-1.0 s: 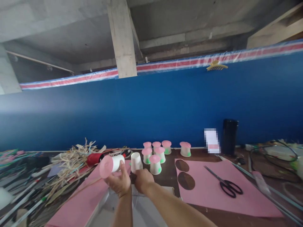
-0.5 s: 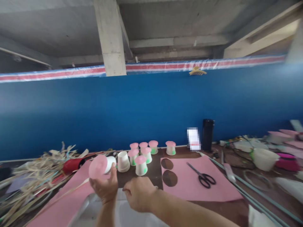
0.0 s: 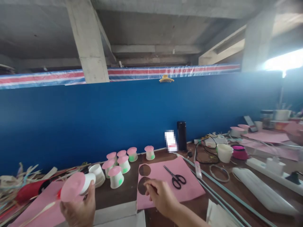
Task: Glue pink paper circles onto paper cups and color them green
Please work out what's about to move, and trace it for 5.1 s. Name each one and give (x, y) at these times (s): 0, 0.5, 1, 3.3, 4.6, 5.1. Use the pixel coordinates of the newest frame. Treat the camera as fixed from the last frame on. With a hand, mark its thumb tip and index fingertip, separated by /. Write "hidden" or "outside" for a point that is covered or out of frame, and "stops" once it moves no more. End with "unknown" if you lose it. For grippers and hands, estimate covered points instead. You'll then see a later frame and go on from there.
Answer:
white paper cup with pink circle: (78, 187) (95, 180) (117, 175) hidden (135, 166) (136, 167)
left hand: (95, 182)/(76, 180) (108, 178)/(89, 179) (121, 179)/(108, 173) unknown
right hand: (149, 184)/(144, 188) (149, 193)/(145, 197) (146, 212)/(140, 220) (155, 188)/(150, 188) (193, 172)/(190, 164) (192, 171)/(189, 168)

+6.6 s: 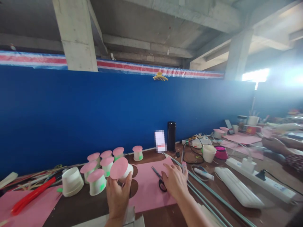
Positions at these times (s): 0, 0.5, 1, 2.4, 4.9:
thin white pen-like stick: hidden hidden hidden (168, 160) (144, 173)
right hand: (164, 172)/(163, 165) (168, 166)/(165, 164) (177, 170)/(175, 165) (169, 169)/(168, 173) (146, 183)/(146, 187)

